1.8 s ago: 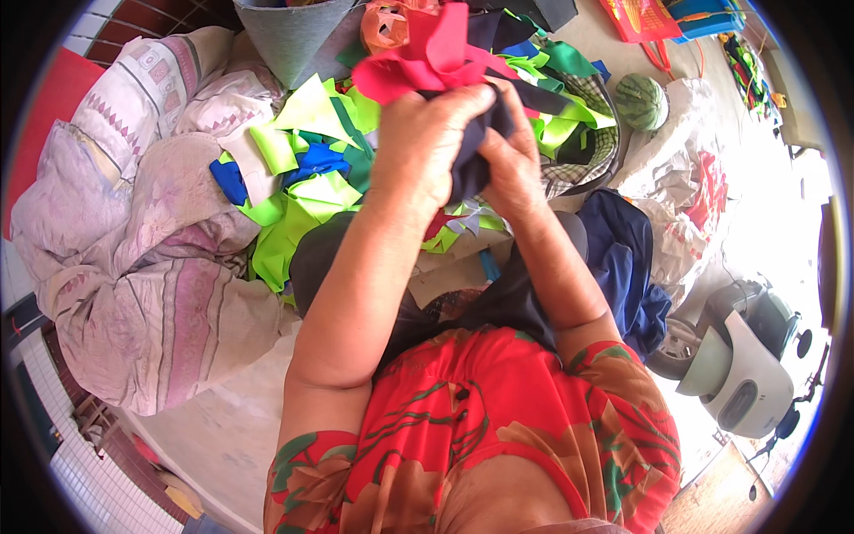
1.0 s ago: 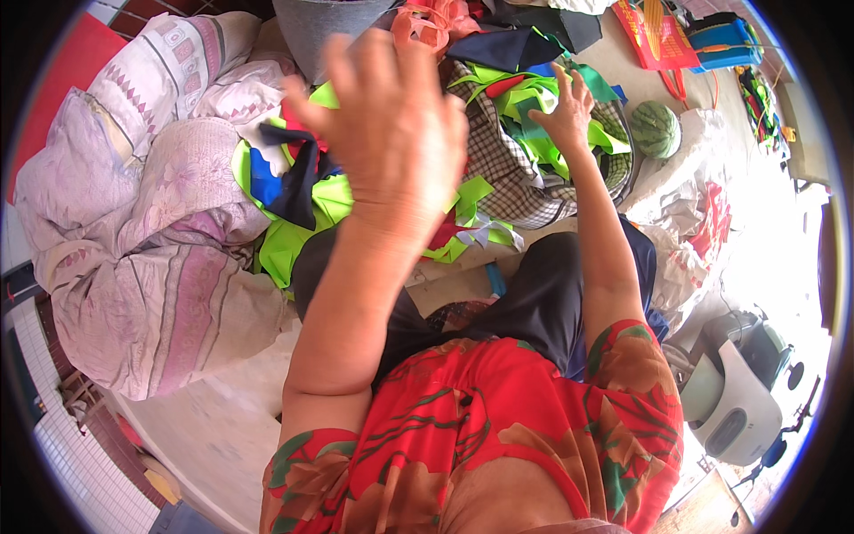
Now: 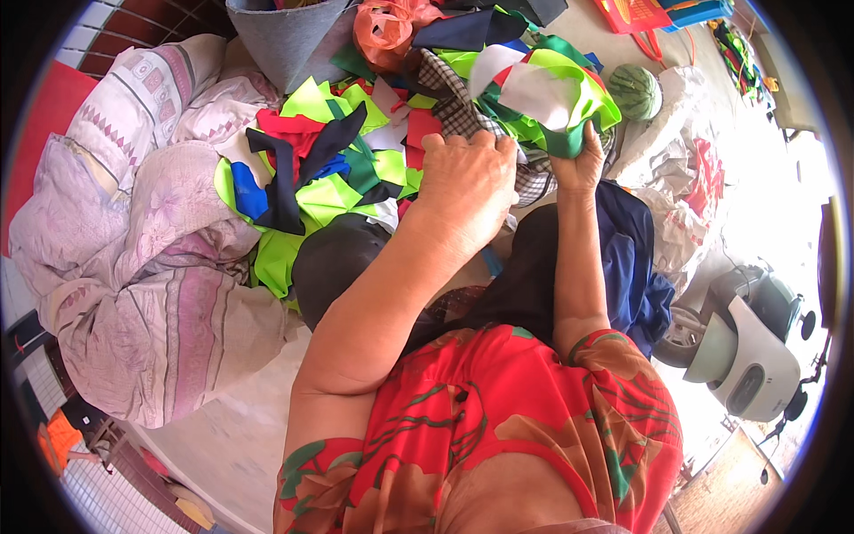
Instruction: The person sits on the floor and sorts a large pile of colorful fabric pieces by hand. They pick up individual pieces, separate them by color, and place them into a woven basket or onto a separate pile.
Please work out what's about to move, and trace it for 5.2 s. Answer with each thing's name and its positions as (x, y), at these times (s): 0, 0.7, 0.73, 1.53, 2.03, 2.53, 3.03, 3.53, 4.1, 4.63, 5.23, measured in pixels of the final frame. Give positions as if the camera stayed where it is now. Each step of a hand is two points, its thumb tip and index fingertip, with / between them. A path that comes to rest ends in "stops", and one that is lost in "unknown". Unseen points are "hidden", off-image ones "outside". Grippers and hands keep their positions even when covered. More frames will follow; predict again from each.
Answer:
lime, white and red fabric scraps: (550, 93) (480, 54) (477, 48) (491, 63) (493, 64) (449, 64) (286, 154) stops
left hand: (505, 190)/(493, 157) (484, 65)/(478, 45) (465, 61)/(463, 38) (410, 33)/(418, 25) (365, 16)/(366, 6) (294, 41)/(259, 34) (371, 27)/(312, 13) (577, 255)/(488, 70) (570, 223)/(562, 205) (528, 229)/(529, 207) (526, 231)/(525, 203)
right hand: (590, 123)/(579, 100) (522, 146)/(521, 61) (528, 162)/(519, 55) (589, 72)/(560, 45) (603, 73)/(579, 48) (545, 55)/(525, 27) (383, 155)/(379, 142) (539, 173)/(540, 162) (530, 182)/(531, 173) (513, 115)/(530, 106) (524, 105)/(527, 99)

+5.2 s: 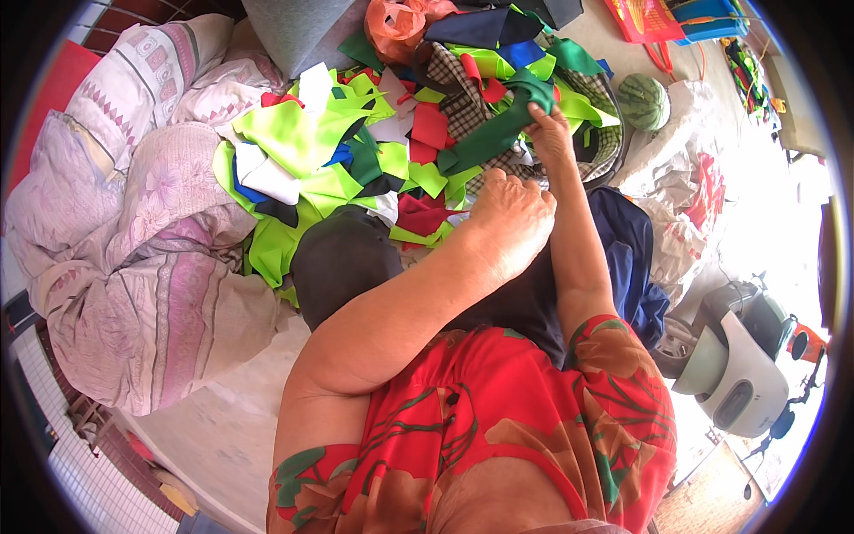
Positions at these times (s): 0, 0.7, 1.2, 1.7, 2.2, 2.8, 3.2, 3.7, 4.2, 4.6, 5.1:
dark green and lime fabric strips: (514, 117) (534, 131) (531, 118) (550, 114) (618, 89) (314, 63) (277, 153) stops
white and red fabric scraps: hidden hidden hidden hidden (480, 52) (480, 52) (480, 52) (483, 57) (606, 139) (536, 135) (507, 142)
left hand: (530, 234)/(531, 206) (520, 227)/(521, 201) (521, 223)/(521, 198) (522, 224)/(521, 201) (526, 214)/(522, 203) (528, 220)/(534, 204) (524, 225)/(520, 218) (521, 238)/(517, 224) (521, 230)/(518, 217) stops
right hand: (533, 106)/(536, 101) (543, 107)/(547, 100) (524, 131)/(542, 120) (602, 103)/(596, 90) (724, 94)/(714, 70) outside (385, 51)/(392, 27) (500, 69)/(497, 58) (641, 112)/(627, 104) (528, 110)/(547, 83) (502, 160)/(498, 143)

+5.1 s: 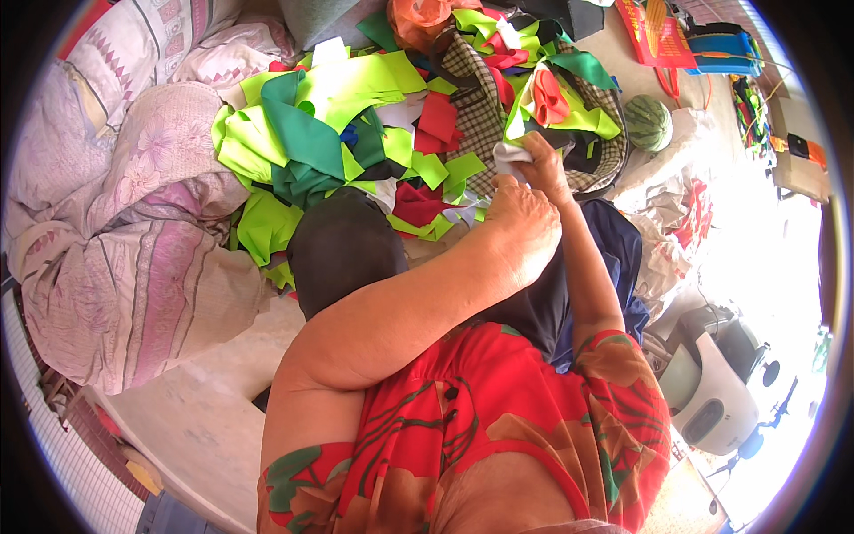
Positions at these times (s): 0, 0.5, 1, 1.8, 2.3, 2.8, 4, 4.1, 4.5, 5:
white and red fabric scraps: (520, 144) (532, 136) (537, 132) (233, 119) (233, 156) stops
beige and red fabric scraps: hidden hidden hidden (547, 92) (522, 87) (555, 98) (517, 89) (515, 91) (577, 116) (399, 87)
left hand: (533, 231)/(531, 215) (526, 233)/(527, 216) (532, 234)/(532, 218) (553, 236)/(565, 209) (538, 259)/(536, 239) (527, 252)/(528, 235) (523, 247)/(524, 228) (524, 248)/(525, 231) (532, 244)/(529, 231) (549, 234)/(540, 223)
right hand: (511, 162)/(511, 144) (526, 122)/(551, 103) (547, 108)/(556, 104) outside (514, 85)/(518, 65) (567, 91)/(568, 95) (493, 98)/(508, 90) (503, 104)/(508, 96) (586, 119)/(586, 105) (473, 110)/(463, 45)

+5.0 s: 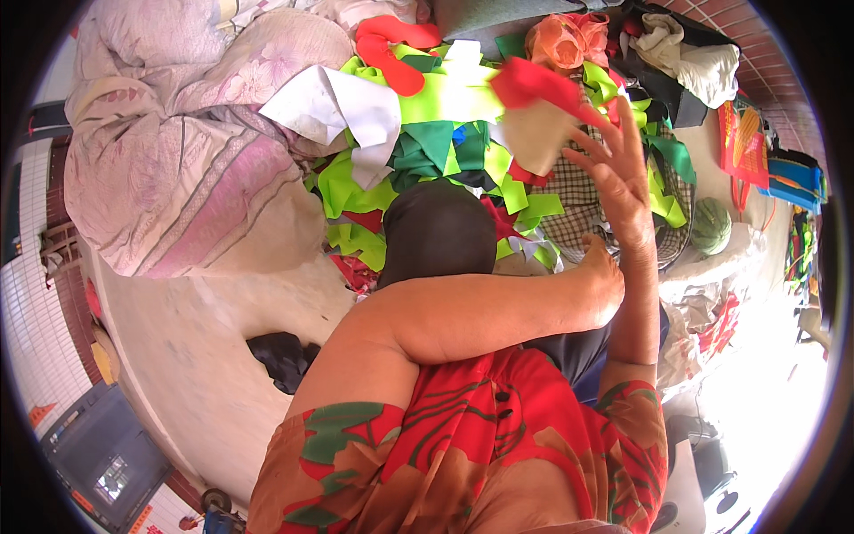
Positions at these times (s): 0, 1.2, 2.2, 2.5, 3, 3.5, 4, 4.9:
beige and red fabric scraps: (536, 113) (498, 150) stops
left hand: (608, 292)/(603, 280) (593, 284)/(597, 271) (598, 276)/(605, 260) (600, 276)/(608, 260) (603, 282)/(612, 265) (609, 273)/(613, 257) (618, 256)/(613, 252) (623, 194)/(637, 155)
right hand: (603, 164)/(610, 105) (603, 286)/(611, 278) (606, 284)/(613, 279) (607, 283)/(614, 279) (611, 288)/(618, 282) (614, 287)/(619, 282) (619, 287)/(623, 283) (620, 296)/(624, 292)

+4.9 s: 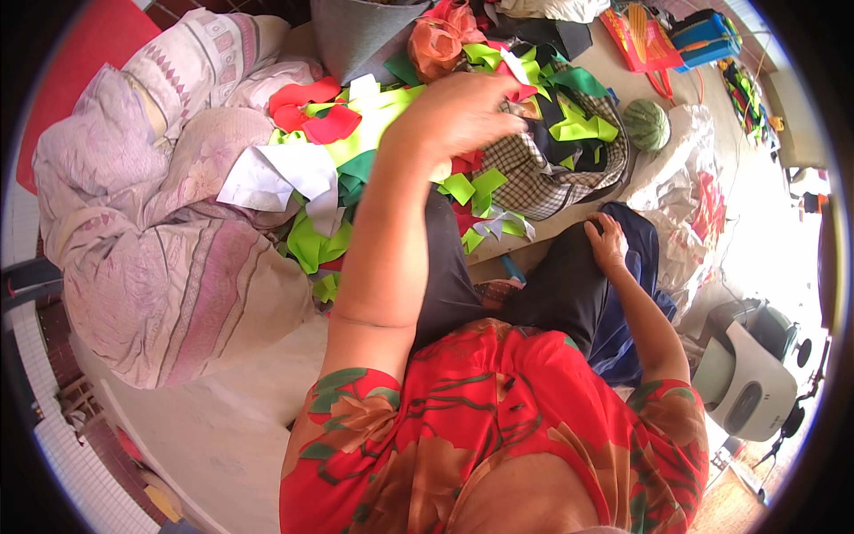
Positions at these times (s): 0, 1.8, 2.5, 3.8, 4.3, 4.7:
white and red fabric scraps: (284, 171) (321, 214) (326, 205) stops
peach floral fabric with green scrap: hidden (529, 120) (529, 120) (542, 122) (579, 67) (601, 109)
left hand: (518, 126)/(516, 91) (372, 213)/(373, 186) unknown
right hand: (589, 224)/(592, 219) (528, 191)/(545, 149) (525, 192)/(542, 149) (550, 129)/(550, 101) (599, 104)/(597, 90) (599, 143)/(601, 134)

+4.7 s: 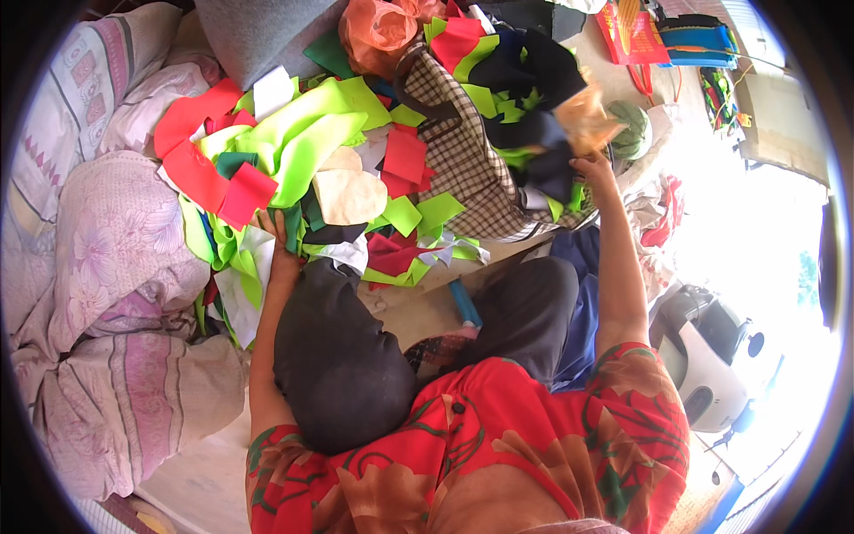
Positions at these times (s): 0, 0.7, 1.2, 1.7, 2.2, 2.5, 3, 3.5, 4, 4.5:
peach floral fabric with green scrap: (587, 117) (570, 113) (519, 153) (502, 98) (531, 119) (522, 140) (533, 136) (518, 191) (469, 187) (535, 144)
navy fabric piece: hidden hidden hidden hidden hidden hidden hidden (538, 142) (507, 100) (527, 163)
right hand: (579, 159)/(580, 145) (574, 138)/(578, 141) (527, 190)/(526, 172) (517, 86)/(520, 83) (562, 140)/(556, 128) (542, 153)/(535, 137) (532, 152)/(547, 136) (480, 216)/(491, 205) (495, 180)/(501, 163) (567, 150)/(543, 122)

